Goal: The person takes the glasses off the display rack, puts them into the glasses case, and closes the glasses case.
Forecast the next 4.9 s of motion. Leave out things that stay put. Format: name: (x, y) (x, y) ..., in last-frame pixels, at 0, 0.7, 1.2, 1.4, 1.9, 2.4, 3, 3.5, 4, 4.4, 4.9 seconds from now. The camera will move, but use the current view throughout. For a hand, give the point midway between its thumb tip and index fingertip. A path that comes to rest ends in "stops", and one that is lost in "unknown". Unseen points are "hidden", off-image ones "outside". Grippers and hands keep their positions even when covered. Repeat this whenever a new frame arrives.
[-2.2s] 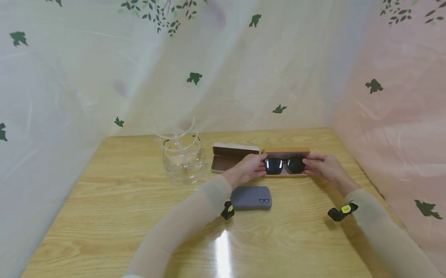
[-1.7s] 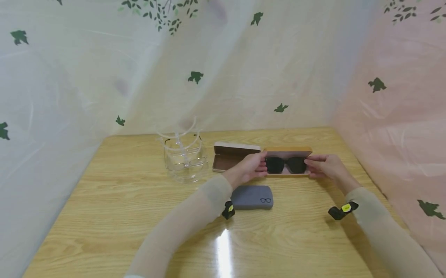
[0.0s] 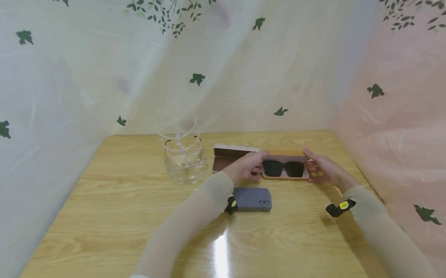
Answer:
left hand: (269, 154) (268, 158) (266, 160) (267, 159) (265, 164) (266, 165) (268, 164) (255, 169) (197, 159) (169, 157) (165, 162)
right hand: (302, 155) (304, 159) (306, 158) (307, 158) (304, 164) (304, 165) (304, 156) (271, 149) (238, 152) (212, 156) (205, 158)

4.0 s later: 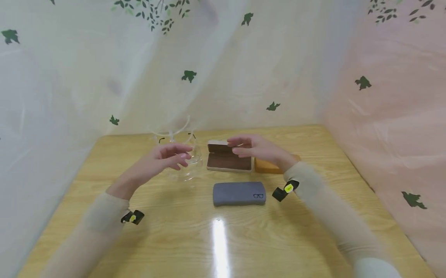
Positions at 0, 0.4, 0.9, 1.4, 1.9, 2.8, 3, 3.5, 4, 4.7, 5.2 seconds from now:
thin metal-framed eyeglasses: (183, 162) (183, 162) (183, 162) (183, 162) (179, 163) (181, 162) (181, 163) (181, 164) (187, 176) (206, 183) (217, 183)
left hand: (190, 155) (162, 155) (159, 160) (163, 160) (164, 161) (165, 161) (163, 157) (163, 160) (171, 175) (191, 180) (203, 175)
right hand: (231, 147) (206, 152) (198, 154) (197, 155) (198, 157) (198, 155) (197, 154) (198, 156) (208, 163) (225, 168) (237, 172)

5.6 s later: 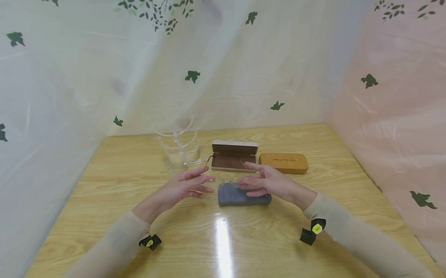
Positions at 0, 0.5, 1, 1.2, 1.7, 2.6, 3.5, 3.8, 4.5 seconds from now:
left hand: (209, 172) (209, 171) (212, 174) (215, 177) (216, 180) (215, 181) (216, 180) (216, 178) (212, 177)

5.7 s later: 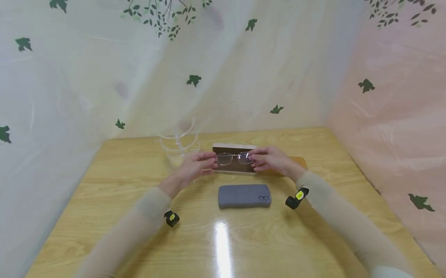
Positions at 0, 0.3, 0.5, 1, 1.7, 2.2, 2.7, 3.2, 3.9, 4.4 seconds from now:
left hand: (216, 158) (217, 159) (218, 160) (218, 162) (216, 161) (211, 153) (212, 152) (212, 149) (214, 151) (214, 152)
right hand: (251, 156) (251, 157) (252, 157) (253, 158) (253, 154) (256, 147) (254, 144) (253, 145) (253, 147) (254, 149)

